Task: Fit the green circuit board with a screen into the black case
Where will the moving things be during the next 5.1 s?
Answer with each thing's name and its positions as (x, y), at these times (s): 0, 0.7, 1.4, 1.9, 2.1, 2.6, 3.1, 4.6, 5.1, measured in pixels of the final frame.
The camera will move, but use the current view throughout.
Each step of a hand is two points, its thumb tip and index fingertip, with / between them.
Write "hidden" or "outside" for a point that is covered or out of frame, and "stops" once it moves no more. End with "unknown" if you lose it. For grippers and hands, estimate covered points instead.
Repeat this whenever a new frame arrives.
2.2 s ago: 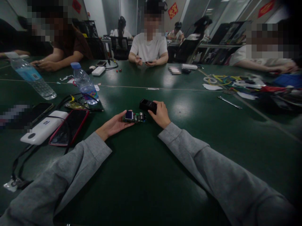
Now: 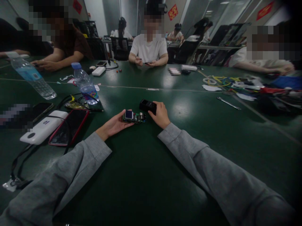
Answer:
black case: (148, 106) (148, 107) (148, 106) (148, 106) (149, 104) (138, 113) (135, 118) (134, 119) (135, 114)
left hand: (125, 110)/(131, 110) (125, 110)/(131, 110) (129, 118)/(132, 109) (128, 116)/(131, 108) (123, 109)/(130, 109) (120, 107)/(129, 111) (123, 108)/(130, 110) (123, 110)/(130, 108) (135, 119)/(135, 113)
right hand: (150, 111)/(152, 102) (150, 111)/(153, 102) (150, 111)/(153, 102) (150, 111)/(152, 103) (150, 108)/(154, 100) (140, 119)/(142, 106) (136, 126)/(135, 112) (138, 118)/(139, 111) (140, 112)/(144, 110)

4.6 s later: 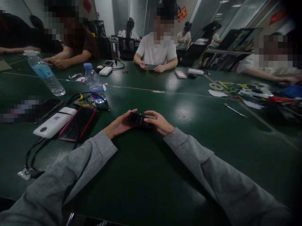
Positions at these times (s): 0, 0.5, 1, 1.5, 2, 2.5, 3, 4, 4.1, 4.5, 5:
left hand: (131, 110)/(137, 109) (142, 120)/(141, 114) (143, 120)/(138, 114) (140, 119)/(136, 110) (141, 119)/(136, 110) (140, 120)/(136, 111) (139, 119)/(136, 112) (141, 119)/(135, 112) (140, 119)/(136, 112) (135, 115)/(134, 110) (134, 123)/(136, 110)
right hand: (145, 120)/(145, 113) (147, 114)/(150, 111) (147, 115)/(150, 112) (145, 118)/(149, 113) (145, 121)/(149, 115) (145, 121)/(150, 119) (144, 122)/(151, 120) (143, 123)/(150, 120) (143, 123)/(150, 120) (145, 118)/(148, 113) (146, 119)/(144, 115)

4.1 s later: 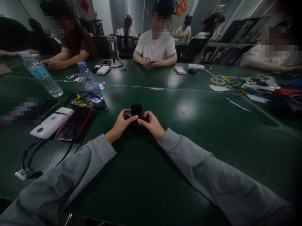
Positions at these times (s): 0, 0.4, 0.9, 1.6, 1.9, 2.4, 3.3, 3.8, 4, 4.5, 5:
black case: (137, 115) (139, 114) (139, 116) (146, 120) (153, 109) (161, 109) (159, 107) (148, 116) (147, 118) stops
left hand: (136, 117)/(132, 110) (131, 113)/(130, 108) (130, 121)/(132, 108) (138, 129)/(135, 118) (137, 127)/(135, 117) (137, 127)/(136, 118) (136, 127)/(136, 111) (137, 128)/(135, 110) (137, 128)/(135, 110) (137, 127)/(137, 114) (138, 127)/(136, 115)
right hand: (137, 120)/(145, 117) (141, 116)/(144, 111) (142, 116)/(140, 112) (148, 127)/(149, 115) (155, 116)/(159, 107) (162, 113)/(166, 105) (161, 112)/(166, 103) (152, 123)/(154, 109) (149, 126)/(150, 112) (149, 128)/(148, 114) (148, 127)/(149, 112)

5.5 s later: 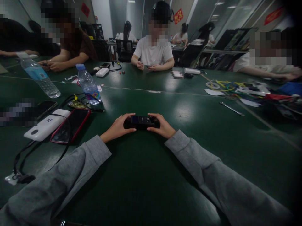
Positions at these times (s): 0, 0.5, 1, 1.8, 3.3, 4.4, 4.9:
black case: (144, 122) (143, 123) (143, 124) (143, 124) (144, 120) (155, 112) (155, 113)
left hand: (135, 130)/(135, 115) (135, 125)/(136, 119) (134, 127)/(135, 120) (134, 128)/(137, 119) (134, 130)/(134, 118) (131, 127)/(132, 113) (130, 126)/(133, 114)
right hand: (147, 129)/(148, 115) (148, 129)/(147, 118) (152, 123)/(147, 118) (152, 126)/(149, 117) (149, 127)/(150, 114) (157, 118)/(161, 109) (157, 119)/(160, 109)

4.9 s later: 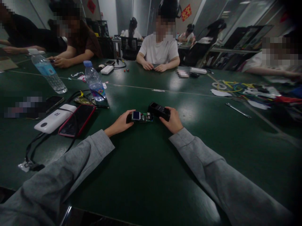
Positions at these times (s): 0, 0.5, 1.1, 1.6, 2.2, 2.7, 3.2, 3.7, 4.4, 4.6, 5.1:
black case: (159, 112) (159, 112) (160, 107) (148, 115) (148, 116) (144, 115) (145, 112) (142, 112) (139, 116) stops
left hand: (134, 123)/(137, 111) (135, 122)/(136, 110) (135, 123)/(134, 107) (135, 122)/(132, 105) (135, 121)/(132, 105) (135, 120)/(132, 106) (133, 113)/(131, 107) (136, 113)/(143, 114) (134, 112)/(140, 115) (137, 117)/(140, 116) (139, 122)/(140, 114)
right hand: (161, 118)/(165, 108) (161, 117)/(165, 108) (160, 115)/(168, 104) (153, 122)/(155, 109) (151, 126)/(153, 110) (148, 123)/(148, 109) (147, 119)/(150, 108) (145, 119)/(146, 109) (144, 124)/(139, 115) (142, 126)/(139, 116) (146, 118)/(144, 113)

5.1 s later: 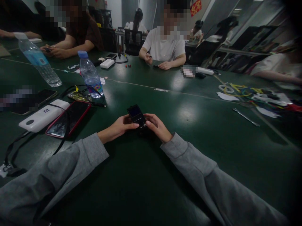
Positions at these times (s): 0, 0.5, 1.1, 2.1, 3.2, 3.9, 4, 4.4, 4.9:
left hand: (137, 126)/(139, 116) (138, 128)/(140, 115) (138, 123)/(140, 115) (137, 124)/(137, 113) (134, 118)/(133, 111) (135, 121)/(135, 112) stops
right hand: (145, 122)/(143, 116) (143, 124)/(144, 115) (142, 125)/(144, 116) (140, 126)/(142, 117) (142, 124)/(142, 116) stops

